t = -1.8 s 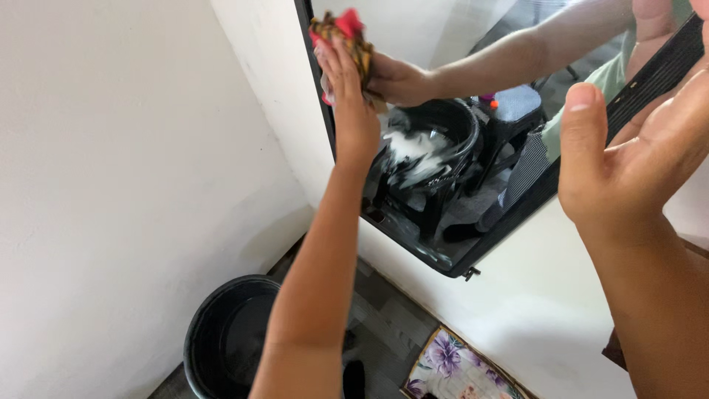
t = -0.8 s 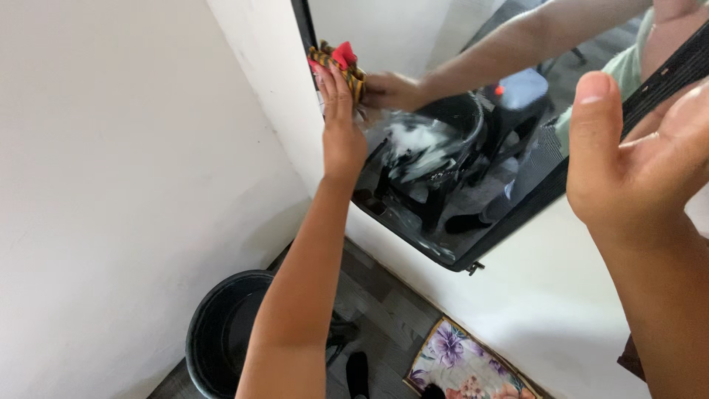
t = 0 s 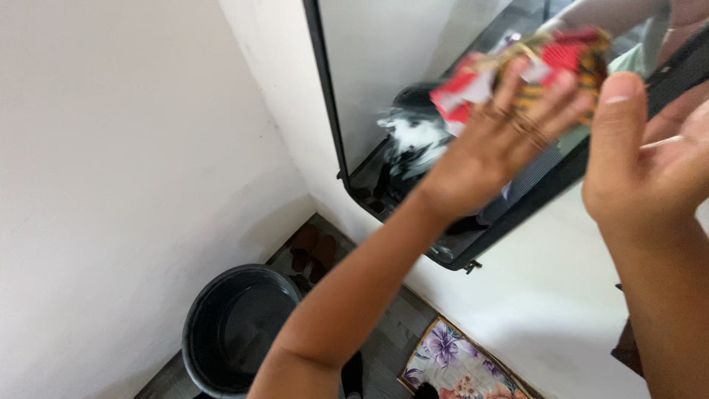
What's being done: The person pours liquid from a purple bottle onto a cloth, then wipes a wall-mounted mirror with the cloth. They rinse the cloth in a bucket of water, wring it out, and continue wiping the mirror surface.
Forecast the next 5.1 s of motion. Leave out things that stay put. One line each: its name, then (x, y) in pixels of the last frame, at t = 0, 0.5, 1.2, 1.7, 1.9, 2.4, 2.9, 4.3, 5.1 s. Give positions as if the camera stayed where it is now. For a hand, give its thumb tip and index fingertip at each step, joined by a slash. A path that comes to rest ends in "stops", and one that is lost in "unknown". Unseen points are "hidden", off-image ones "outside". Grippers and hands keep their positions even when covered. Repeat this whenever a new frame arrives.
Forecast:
multicolored patchwork cloth: (518, 86) (354, 10) (483, 79) (514, 76) (391, 25) (567, 108) (347, 42) (333, 135) (381, 140)
left hand: (510, 133)/(572, 102) (379, 49)/outside (454, 109)/(447, 23) (495, 88)/(505, 66) (399, 51)/(387, 22) (561, 143)/(575, 116) (364, 67)/(345, 29) (328, 136)/(314, 117) (376, 151)/(361, 130)
right hand: (620, 89)/(662, 37) (575, 91)/outside (602, 87)/outside (595, 91)/outside (594, 93)/outside (594, 95)/outside (583, 89)/outside (629, 95)/(658, 48) (584, 135)/(587, 92)

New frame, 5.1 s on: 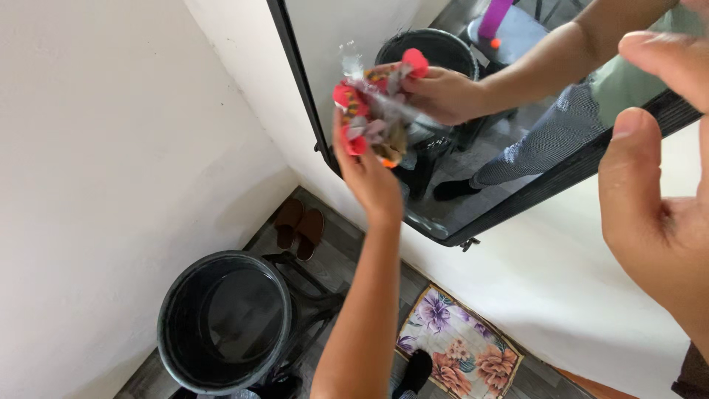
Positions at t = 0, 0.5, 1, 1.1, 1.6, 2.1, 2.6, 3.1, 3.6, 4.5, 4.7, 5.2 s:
multicolored patchwork cloth: (366, 124) (412, 121) (380, 83) (464, 141) (348, 128) (480, 153) (305, 264) (268, 312) (259, 286) (269, 289) (267, 304) (259, 285)
left hand: (361, 138)/(342, 113) (432, 145)/(396, 103) (414, 133)/(388, 83) (479, 193)/(481, 138) (377, 137)/(341, 112) (495, 202)/(476, 137) (270, 261)/(269, 236) (241, 314)/(243, 300) (271, 302)/(244, 284) (258, 291)/(251, 293) (247, 287)/(259, 282) (245, 284)/(248, 277)
right hand: (633, 121)/(646, 61) (676, 154)/(704, 95) (631, 130)/(651, 72) (628, 127)/(643, 73) (622, 140)/(641, 70) (614, 139)/(645, 80) (340, 255)/(337, 217) (286, 307)/(282, 280) (279, 294)/(266, 278) (276, 295)/(276, 295) (270, 299)/(267, 299) (253, 270)/(247, 269)

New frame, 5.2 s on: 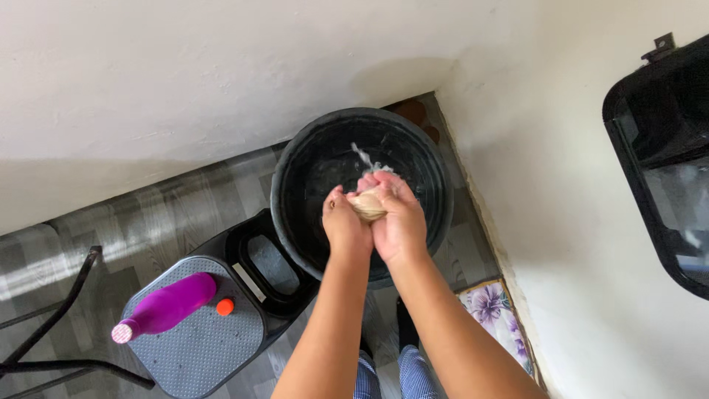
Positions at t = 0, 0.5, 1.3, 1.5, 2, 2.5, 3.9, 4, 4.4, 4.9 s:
multicolored patchwork cloth: (367, 204) (349, 223) (349, 194) (352, 190) (355, 235) (369, 204) (357, 161) (356, 154) (349, 195) (346, 214)
left hand: (340, 190)/(347, 184) (372, 181)/(379, 177) (349, 208)/(330, 201) (347, 215)/(332, 207) (330, 201)/(348, 204) (397, 197)/(396, 190) (385, 127)/(394, 149) (374, 123)/(385, 145) (310, 161)/(329, 169) (319, 188)/(336, 186)
right hand: (385, 184)/(375, 177) (357, 248)/(362, 259) (361, 224)/(357, 187) (364, 215)/(364, 182) (362, 230)/(358, 226) (380, 190)/(359, 200) (347, 210)/(344, 195) (343, 200)/(347, 187) (344, 198)/(352, 196) (347, 228)/(362, 207)

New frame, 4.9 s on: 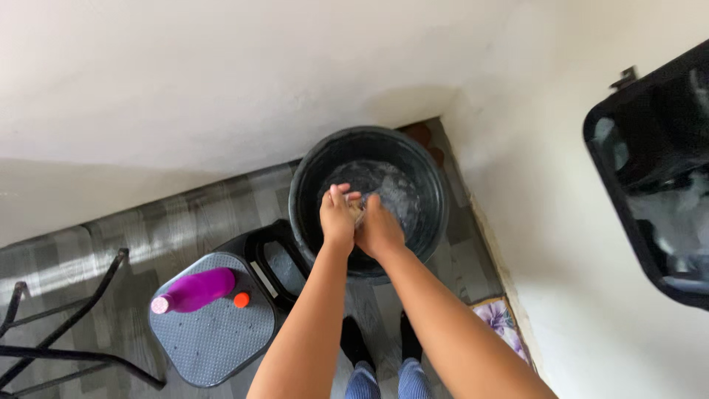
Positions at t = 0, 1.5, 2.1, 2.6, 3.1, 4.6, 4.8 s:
multicolored patchwork cloth: (356, 211) (627, 259) outside outside outside outside outside
left hand: (333, 187)/(347, 186) (674, 283)/(617, 208) outside outside outside outside outside
right hand: (356, 223)/(370, 205) (662, 239)/(663, 216) outside unknown

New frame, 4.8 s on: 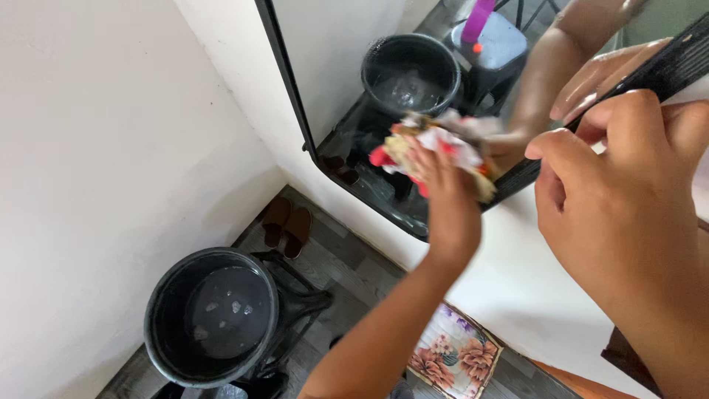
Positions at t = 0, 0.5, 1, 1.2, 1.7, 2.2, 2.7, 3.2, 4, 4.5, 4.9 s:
multicolored patchwork cloth: (432, 158) (351, 104) (378, 142) (324, 128) (401, 183) (355, 165) (418, 206) (371, 194) (390, 192) (318, 138) (403, 183)
left hand: (460, 180)/(437, 143) (370, 130)/(370, 112) (404, 168)/(373, 135) (324, 128)/(319, 119) (415, 197)/(392, 174) (363, 172)/(343, 160) (428, 216)/(407, 193) (376, 201)/(349, 183) (401, 197)/(375, 185) (321, 143)/(309, 134) (423, 190)/(393, 174)
right hand: (555, 161)/(537, 154) (544, 155)/(529, 151) (540, 150)/(530, 149) (535, 148)/(526, 143) (534, 152)/(532, 147) (535, 142)/(528, 129) (502, 157)/(503, 156) (504, 142)/(517, 144) (477, 159)/(448, 146) (419, 163)/(394, 145) (424, 164)/(401, 141)

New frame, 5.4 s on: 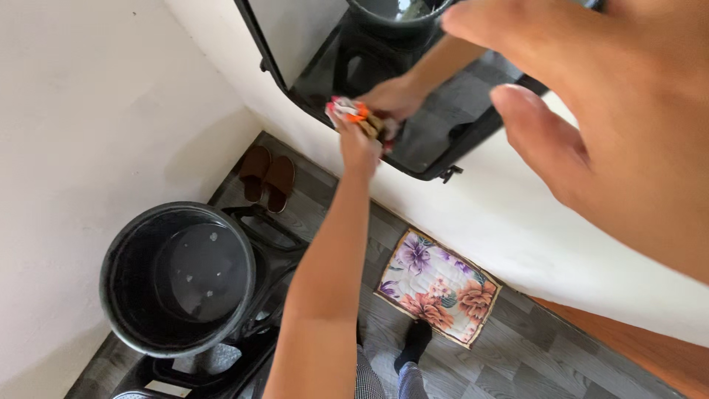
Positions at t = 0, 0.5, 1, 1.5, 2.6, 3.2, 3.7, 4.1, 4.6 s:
multicolored patchwork cloth: (357, 120) (413, 146) (403, 122) (306, 83) (342, 111) (376, 118) (426, 147) (404, 132) (303, 89)
left hand: (351, 116)/(334, 111) (414, 147)/(401, 134) (389, 115)/(390, 103) (288, 64)/(295, 53) (338, 126)/(334, 119) (361, 119)/(362, 118) (436, 168)/(421, 141) (417, 135)/(412, 126) (291, 82)/(294, 75)
right hand: (485, 92)/(455, 30) (478, 85)/(457, 35) (517, 76)/(485, 14) (527, 99)/(485, 41) (534, 107)/(490, 59) (527, 117)/(481, 63) (524, 110)/(480, 62) (555, 108)/(510, 74) (558, 98)/(525, 65)

